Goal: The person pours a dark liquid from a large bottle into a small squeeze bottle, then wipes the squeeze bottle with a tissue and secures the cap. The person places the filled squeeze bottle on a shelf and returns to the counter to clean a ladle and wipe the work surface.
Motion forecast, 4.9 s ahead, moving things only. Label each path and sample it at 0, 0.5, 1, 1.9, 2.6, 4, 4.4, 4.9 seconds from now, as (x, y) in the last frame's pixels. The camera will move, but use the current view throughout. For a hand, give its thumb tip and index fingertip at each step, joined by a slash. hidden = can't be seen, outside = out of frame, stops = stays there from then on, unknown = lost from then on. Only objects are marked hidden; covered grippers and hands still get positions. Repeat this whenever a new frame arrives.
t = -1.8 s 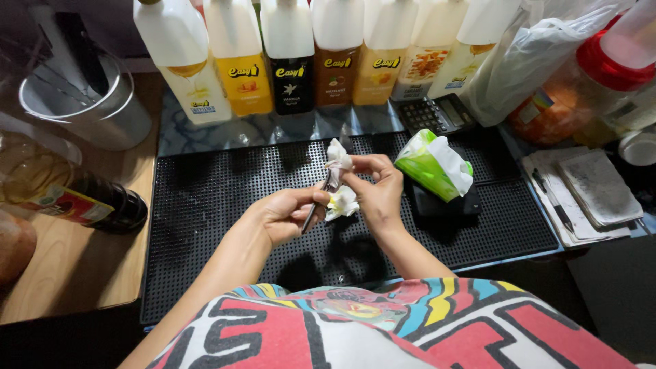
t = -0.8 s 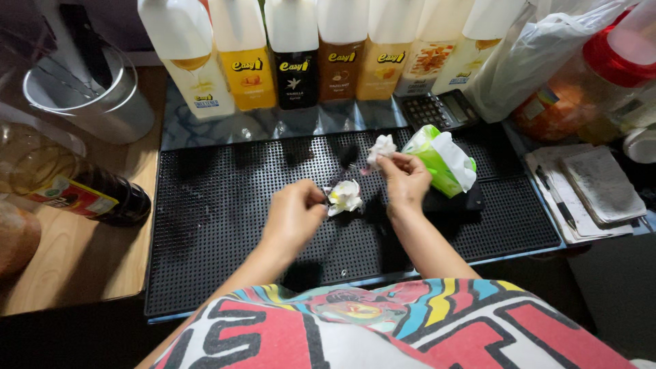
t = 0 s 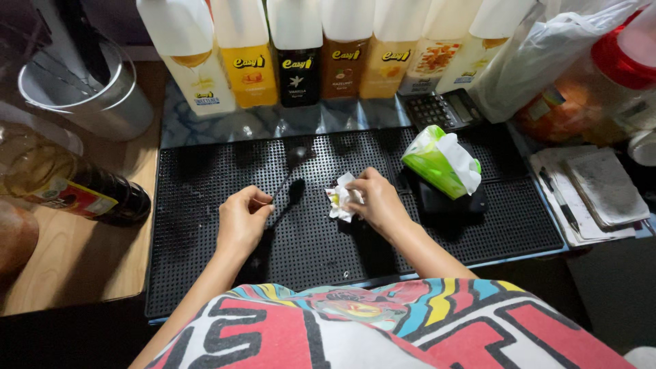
crumpled red-stained tissue: (348, 187) (341, 191) (375, 185) (346, 206) (269, 287) outside outside hidden
left hand: (271, 206)/(268, 201) (260, 204)/(259, 196) (276, 191)/(276, 185) (316, 211)/(316, 198) (260, 311)/(257, 283) outside outside unknown
right hand: (347, 207)/(347, 187) (339, 213)/(346, 193) (380, 188)/(376, 182) (360, 201)/(339, 198) (281, 277)/(273, 260) outside outside outside

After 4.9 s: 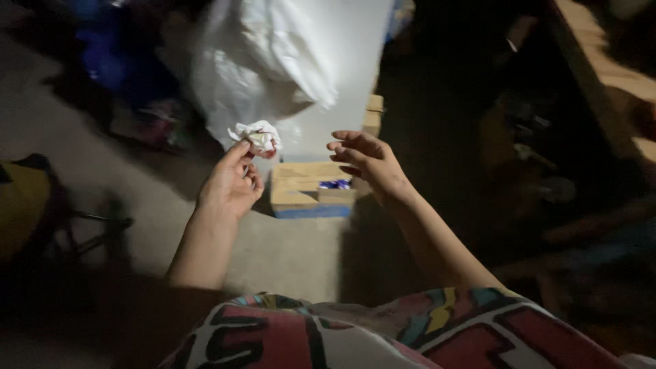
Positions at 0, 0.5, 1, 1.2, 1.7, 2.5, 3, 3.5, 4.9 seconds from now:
crumpled red-stained tissue: (256, 137) (210, 108) (218, 104) (227, 99) (255, 93) (276, 111) hidden hidden hidden
translucent plastic trash bag: (241, 92) (241, 92) (241, 92) (287, 132) (325, 146) (254, 121) (246, 113) (236, 111) hidden
left hand: (243, 144)/(246, 147) (201, 112)/(206, 118) (206, 108)/(211, 115) (213, 109)/(218, 112) (237, 96)/(243, 103) (270, 112)/(254, 97) (253, 121)/(253, 94) (246, 126)/(249, 104) (567, 228)/(541, 232)
right hand: (341, 148)/(336, 136) (283, 100)/(281, 87) (279, 123)/(264, 94) (304, 131)/(285, 100) (354, 194)/(349, 193) (268, 183)/(272, 170) (261, 171)/(264, 163) (248, 196)/(259, 177) (547, 302)/(555, 301)

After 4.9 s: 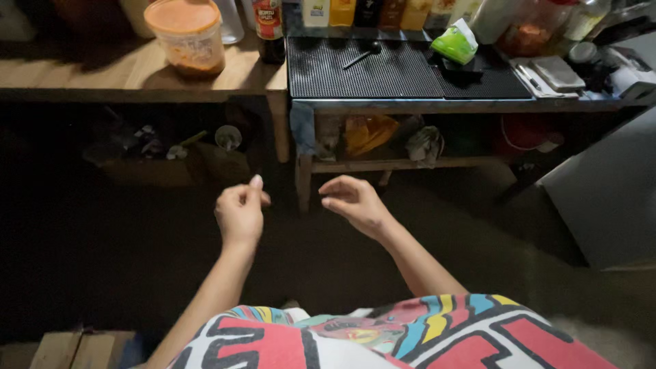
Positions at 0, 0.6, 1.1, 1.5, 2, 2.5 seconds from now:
yellow-capped soy sauce bottle: (268, 21) (268, 21) (251, 18) (253, 13) outside outside
left hand: (260, 180)/(264, 195) (266, 84)/(242, 74) outside outside outside outside
right hand: (325, 201)/(322, 193) (302, 82)/(302, 79) (281, 10)/outside (268, 8)/outside outside outside

